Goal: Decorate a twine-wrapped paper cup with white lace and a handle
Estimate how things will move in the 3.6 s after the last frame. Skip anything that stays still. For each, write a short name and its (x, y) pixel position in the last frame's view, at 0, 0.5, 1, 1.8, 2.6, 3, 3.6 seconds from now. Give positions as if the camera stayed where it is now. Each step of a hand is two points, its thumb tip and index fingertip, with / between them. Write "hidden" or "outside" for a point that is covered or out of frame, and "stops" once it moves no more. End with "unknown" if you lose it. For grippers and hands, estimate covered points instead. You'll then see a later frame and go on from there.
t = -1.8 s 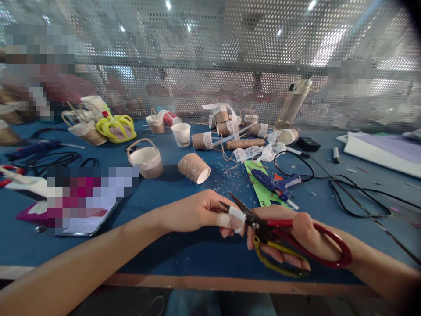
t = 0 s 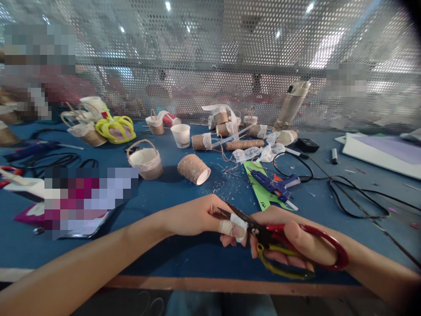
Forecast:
red and yellow scissors: (276, 239) (277, 239) (276, 240) (275, 240) (274, 240) (281, 202) (248, 190)
white lace strip: (239, 227) (240, 227) (240, 230) (241, 234) (242, 236) (244, 232) (236, 212)
left hand: (251, 240)/(251, 250) (253, 238)/(248, 250) (254, 242)/(251, 252) (255, 248)/(251, 257) (255, 246)/(252, 257) (252, 240)/(251, 253) (241, 222)/(240, 228)
right hand: (290, 224)/(253, 257) (292, 221)/(252, 256) (287, 224)/(253, 258) (283, 229)/(248, 260) (279, 232)/(246, 264) (253, 197)/(251, 203) (252, 192)/(244, 179)

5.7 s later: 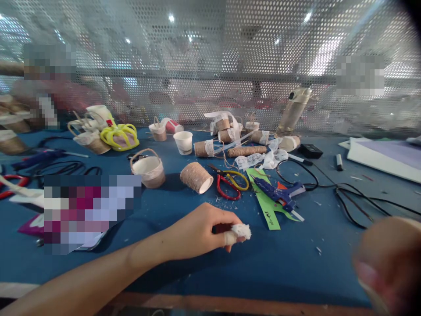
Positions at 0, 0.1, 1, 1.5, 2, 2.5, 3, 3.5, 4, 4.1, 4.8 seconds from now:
white lace strip: (242, 232) (242, 231) (240, 223) (236, 221) (238, 209) (236, 216) (240, 213) (241, 206) (243, 197) (241, 191) (236, 195)
left hand: (240, 238)/(245, 243) (240, 237)/(244, 242) (243, 228)/(240, 235) (241, 234)/(241, 227) (235, 204)/(235, 213) (239, 209)/(234, 227) (239, 220)/(239, 216) (239, 206)/(236, 211) (229, 193)/(229, 199) (223, 186)/(225, 192) (212, 180)/(214, 183)

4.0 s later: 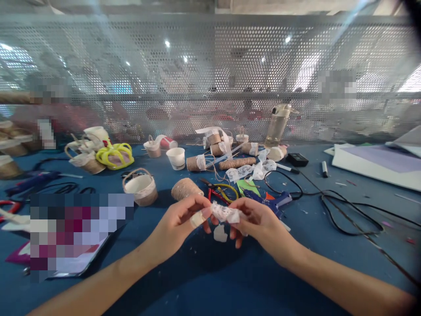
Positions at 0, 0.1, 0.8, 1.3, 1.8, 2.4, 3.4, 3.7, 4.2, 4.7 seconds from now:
white lace strip: (225, 213) (222, 207) (217, 212) (226, 223) (248, 193) (245, 207) (240, 283) (235, 285) (230, 262) (234, 258)
twine-wrapped paper cup: (186, 190) (186, 190) (192, 195) (195, 197) (229, 239) stops
left hand: (211, 210)/(212, 216) (204, 204)/(207, 210) (195, 199)/(198, 201) (202, 203)/(201, 190) (219, 267)/(236, 277) (226, 277)/(237, 292) (215, 278)/(224, 286) (209, 275)/(210, 278) (208, 255)/(220, 249) (208, 251)/(224, 247)
right hand: (228, 218)/(229, 214) (231, 213)/(232, 215) (227, 240)/(235, 236) (224, 241)/(231, 256) (253, 199)/(248, 213) (253, 222)/(249, 238) (254, 301)/(254, 308) (260, 305)/(256, 309) (256, 282)/(268, 293) (257, 270)/(273, 279)

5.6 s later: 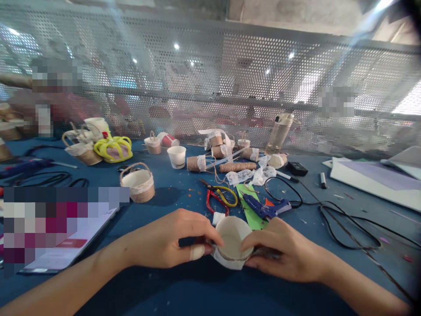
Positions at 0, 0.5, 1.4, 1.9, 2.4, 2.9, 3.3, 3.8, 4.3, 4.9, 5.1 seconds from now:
white lace strip: (232, 262) (230, 260) (235, 238) (234, 232) (237, 241) (229, 241) (228, 250) (228, 268) (231, 246) stops
twine-wrapped paper cup: (233, 240) (231, 240) (232, 257) (216, 246) (210, 243) (214, 261) (218, 275) (218, 295) (216, 270) (215, 265) (215, 266)
left hand: (208, 251)/(223, 251) (207, 250)/(220, 250) (212, 230)/(225, 230) (215, 226)/(212, 234) (211, 226)/(210, 233) (211, 227)/(206, 239) (212, 236)/(208, 248) (214, 248)/(206, 261) (210, 225)/(223, 225) (223, 242)/(210, 248) (222, 243)/(206, 248)
right hand: (247, 267)/(241, 258) (249, 265)/(242, 258) (247, 239)/(248, 244) (247, 233)/(238, 225) (260, 246)/(249, 237) (248, 242)/(240, 229) (247, 250)/(238, 239) (249, 264)/(241, 259) (240, 246)/(242, 251) (242, 247)/(237, 241) (244, 248)/(238, 238)

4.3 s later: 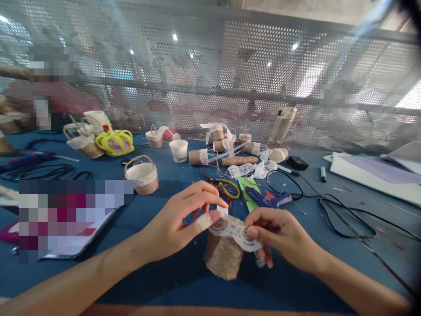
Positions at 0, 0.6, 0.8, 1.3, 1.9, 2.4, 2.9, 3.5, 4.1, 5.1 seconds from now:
white lace strip: (236, 232) (237, 234) (237, 234) (235, 238) (236, 235) (237, 240) (236, 242) (236, 240) (235, 235) (230, 237)
twine-wrapped paper cup: (224, 252) (222, 248) (222, 249) (227, 258) (226, 253) (220, 258) (222, 260) (225, 245) (227, 242) (228, 239)
left hand: (216, 212)/(228, 213) (228, 228)/(215, 234) (228, 229)/(212, 234) (228, 230)/(214, 238) (229, 236)/(229, 234) (228, 230)/(209, 237) (228, 231)/(209, 237) (229, 245)/(220, 239) (226, 236)/(227, 231) (232, 245)/(228, 230)
right hand: (245, 232)/(245, 237) (246, 232)/(241, 228) (248, 233)/(242, 225) (247, 239)/(244, 239) (243, 235)/(243, 239) (246, 243)/(241, 239) (244, 250)/(238, 241) (240, 248)/(239, 246) (242, 245)/(243, 243) (238, 245)/(238, 244)

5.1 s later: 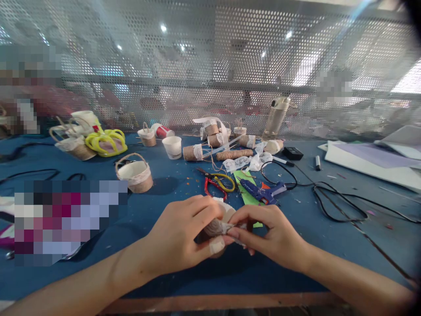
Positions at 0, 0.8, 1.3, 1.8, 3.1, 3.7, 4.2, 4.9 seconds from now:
white lace strip: (221, 228) (228, 216) (223, 215) (224, 220) (225, 235) (223, 244) (224, 245) (220, 214)
twine-wrapped paper cup: (219, 231) (222, 218) (219, 219) (220, 214) (219, 242) (216, 249) (216, 251) (214, 231)
blue hot glue gun: (263, 193) (263, 193) (263, 193) (263, 193) (263, 193) (260, 197) (261, 196) (268, 181)
left hand: (223, 236)/(220, 222) (216, 218)/(212, 222) (219, 218)/(210, 220) (220, 222)/(213, 225) (221, 235)/(200, 238) (221, 246)/(200, 245) (222, 247)/(200, 245) (216, 210)/(202, 224)
right hand: (228, 236)/(229, 234) (236, 221)/(241, 217) (243, 217)/(247, 221) (233, 230)/(237, 231) (262, 190)/(249, 182) (276, 202)/(258, 193) (275, 203)/(261, 198) (262, 185)/(267, 184)

